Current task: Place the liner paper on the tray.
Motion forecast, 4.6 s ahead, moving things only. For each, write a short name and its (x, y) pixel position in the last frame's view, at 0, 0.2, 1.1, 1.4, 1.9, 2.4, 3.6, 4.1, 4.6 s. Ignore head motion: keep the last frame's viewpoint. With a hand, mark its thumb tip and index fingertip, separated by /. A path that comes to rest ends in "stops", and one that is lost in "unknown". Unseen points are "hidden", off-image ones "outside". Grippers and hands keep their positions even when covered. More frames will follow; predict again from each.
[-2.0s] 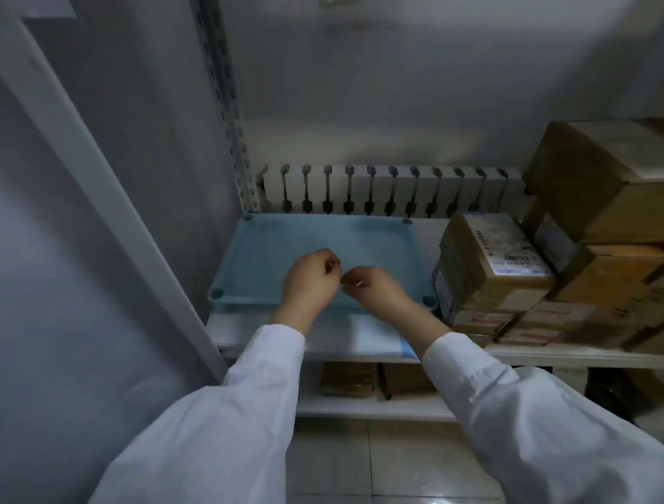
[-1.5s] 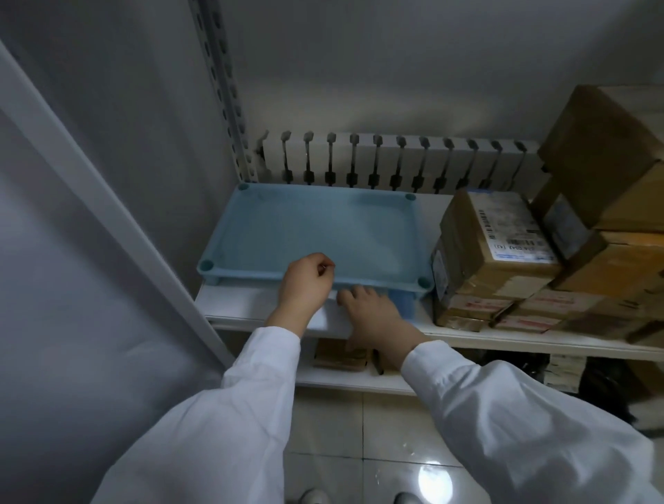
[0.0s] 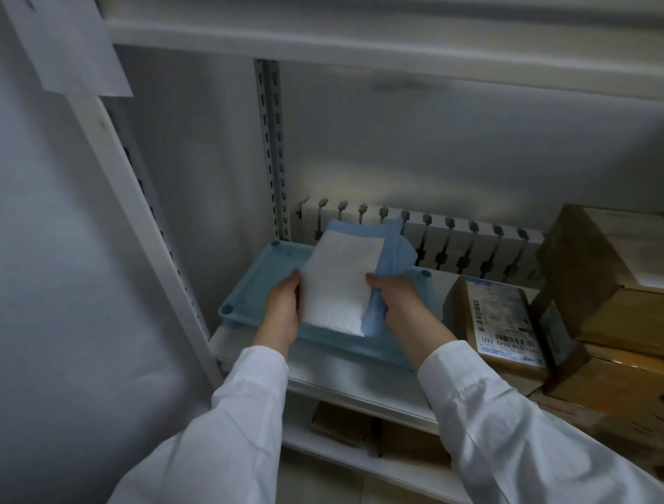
light blue plastic tray: (316, 307) (316, 290) (312, 326) (355, 392) stops
white liner pad with blue border: (351, 279) (376, 261) (366, 267) (385, 262) (344, 275) (349, 309) (336, 298) (332, 309) (331, 300)
left hand: (300, 274)/(311, 278) (321, 305)/(332, 305) (336, 357)/(328, 336) (369, 322)/(355, 267) (305, 284)/(278, 296) (347, 255)/(364, 271) (265, 281)/(252, 292) (289, 319)/(257, 281) (274, 305)/(250, 294)
right hand: (360, 274)/(368, 283) (386, 264)/(394, 270) (374, 270)/(381, 270) (373, 248)/(383, 256) (374, 259)/(376, 262) (340, 253)/(337, 283) (412, 269)/(439, 259) (372, 353)/(357, 345) (376, 347)/(365, 342)

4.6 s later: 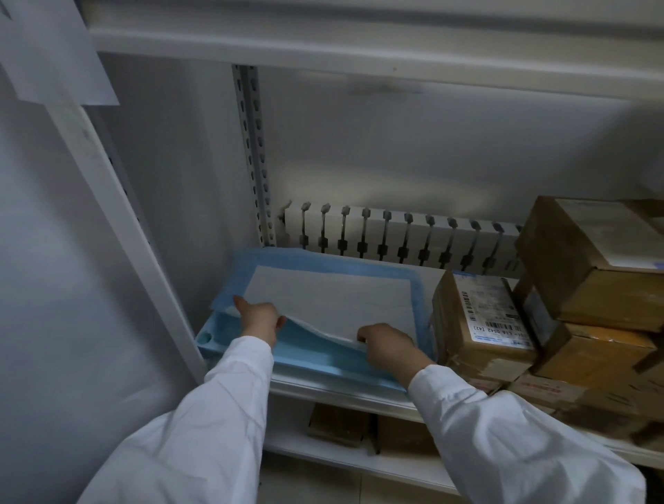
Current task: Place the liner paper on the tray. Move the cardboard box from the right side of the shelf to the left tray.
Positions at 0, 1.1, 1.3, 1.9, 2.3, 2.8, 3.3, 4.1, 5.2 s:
white liner pad with blue border: (324, 301) (314, 318) stops
cardboard box with large barcode label: (485, 320) (485, 320) (485, 320) (473, 314) (455, 303) (420, 315) (400, 316) (297, 287) (260, 272)
small cardboard box with red-print sticker: hidden hidden hidden (476, 369) (476, 369) (470, 340) (462, 332) (359, 296) (308, 280)
left hand: (267, 310)/(241, 302) (333, 315)/(327, 314) (372, 292)/(372, 293) (466, 314)/(462, 328) (442, 292)/(445, 304) (405, 301)/(410, 306) (382, 304)/(388, 307) (291, 275)/(289, 284) (259, 272)/(240, 283)
right hand: (371, 345)/(359, 340) (340, 315)/(352, 305) (373, 270)/(378, 257) (453, 280)/(473, 264) (471, 270)/(485, 264) (442, 347)/(478, 321) (428, 338)/(481, 302) (337, 289)/(377, 271) (299, 297)/(325, 262)

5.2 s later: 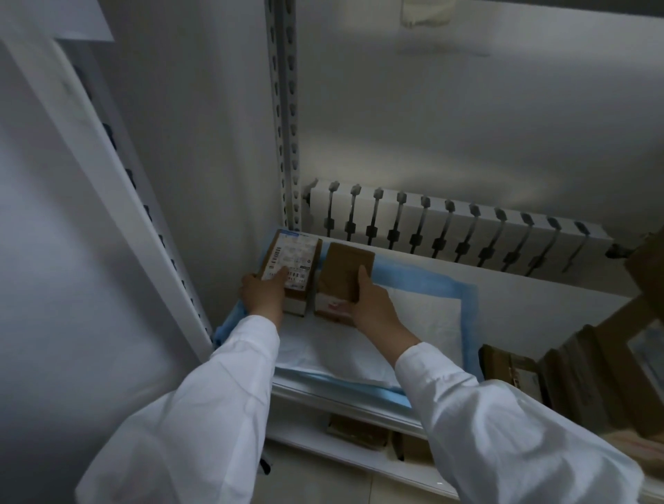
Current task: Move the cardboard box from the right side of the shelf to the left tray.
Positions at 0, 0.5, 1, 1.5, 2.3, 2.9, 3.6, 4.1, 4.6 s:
cardboard box with large barcode label: (289, 268) (284, 269) (285, 269) (293, 296) stops
small cardboard box with red-print sticker: (343, 281) (332, 280) (334, 283) (340, 283) (345, 291) (345, 291) (337, 287) (350, 272) (303, 242)
worn cardboard box with small white label: (514, 374) (514, 374) (514, 374) (514, 374) (510, 388) (491, 315) (303, 241) (300, 221) (292, 192)
left hand: (287, 267)/(264, 276) (295, 279)/(265, 280) (290, 272)/(244, 280) (374, 266)/(323, 245) (486, 343)/(481, 346) (471, 301)/(479, 320) (289, 243)/(293, 243) (279, 234)/(288, 236) (272, 184)/(274, 207)
right hand: (333, 300)/(364, 260) (337, 292)/(347, 265) (325, 314)/(353, 266) (413, 312)/(449, 276) (488, 376)/(513, 359) (472, 300)/(506, 282) (338, 292)/(347, 302) (352, 295)/(349, 293) (305, 255)/(305, 256)

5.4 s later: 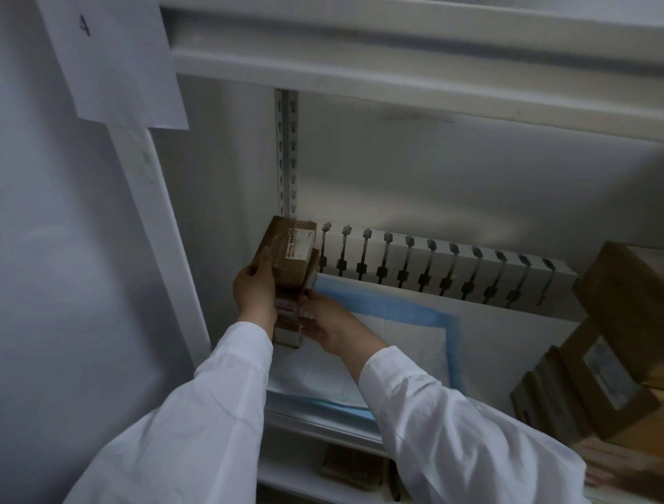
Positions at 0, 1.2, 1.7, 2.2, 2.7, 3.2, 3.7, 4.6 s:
cardboard box with blue-striped label: (626, 301) (626, 301) (574, 299) (545, 267) (485, 270) (450, 270) (369, 302) (334, 344)
orange-taped cardboard box: (612, 379) (612, 379) (612, 379) (612, 379) (609, 379) (588, 299) (472, 277) (364, 289)
left hand: (265, 247)/(273, 258) (473, 243)/(438, 223) outside/(638, 303) (637, 263)/(646, 278) (537, 269)/(541, 275) (481, 267)/(477, 280) (377, 298)/(376, 311) (321, 303)/(325, 309)
right hand: (298, 298)/(289, 295) (533, 241)/(530, 230) outside outside (587, 341)/(615, 319) (577, 271)/(637, 250) (469, 251)/(515, 252) (387, 272)/(375, 282)

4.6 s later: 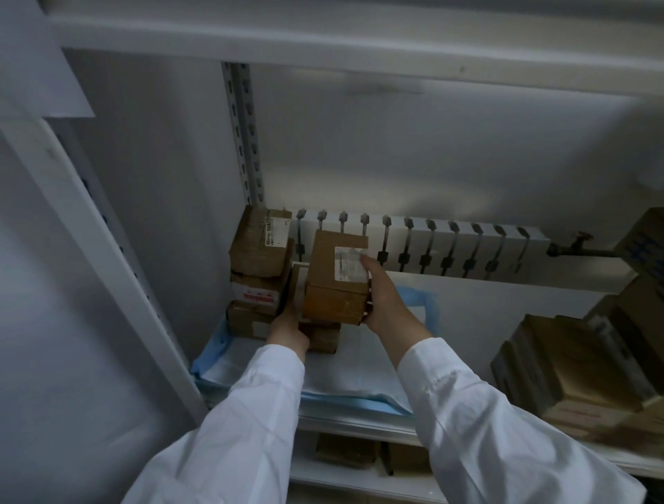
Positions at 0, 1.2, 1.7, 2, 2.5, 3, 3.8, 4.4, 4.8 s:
orange-taped cardboard box: (337, 276) (308, 277) (307, 278) (306, 278) (312, 290) stops
small cardboard box with red-print sticker: (571, 372) (571, 372) (571, 372) (571, 372) (571, 372) (571, 372) (543, 348) (507, 344) (494, 342)
small cardboard box with red-print sticker: (514, 382) (514, 382) (514, 382) (514, 382) (514, 382) (514, 382) (514, 382) (517, 391) (498, 390)
right hand: (358, 257)/(347, 269) (325, 275)/(322, 271) (329, 272)/(327, 277) (337, 269)/(336, 273) (413, 270)/(406, 270) (568, 304)/(556, 296) (584, 316)/(571, 318) (541, 374)/(564, 362) (511, 368)/(511, 360)

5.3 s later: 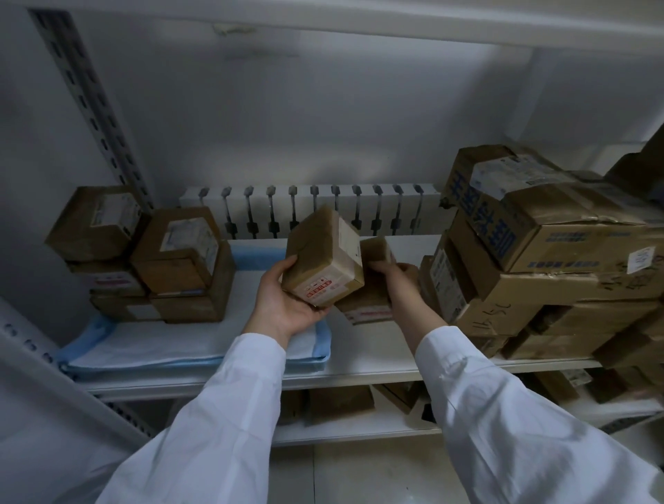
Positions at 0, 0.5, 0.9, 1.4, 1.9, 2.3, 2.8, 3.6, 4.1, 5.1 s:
small cardboard box with red-print sticker: (324, 258) (241, 214) (165, 175) (102, 144) (109, 154) (102, 157) (97, 156) (91, 159) (100, 159) (97, 164)
small cardboard box with red-print sticker: (369, 286) (292, 257) (203, 246) (138, 222) (128, 226) (129, 225) (125, 222) (128, 226) (121, 225) (143, 232)
left hand: (301, 255)/(315, 258) (219, 220)/(232, 215) (137, 162)/(153, 171) (71, 115)/(110, 134) (81, 123)/(118, 140) (72, 131)/(111, 141) (48, 136)/(102, 142) (44, 140)/(94, 151) (47, 162)/(56, 179) (334, 183)/(332, 169)
right hand: (363, 258)/(387, 266) (309, 220)/(306, 232) (243, 212)/(229, 223) (183, 183)/(163, 193) (181, 187)/(152, 201) (171, 190)/(155, 206) (167, 199)/(165, 208) (161, 190)/(167, 214) (175, 188)/(183, 206) (397, 179)/(381, 173)

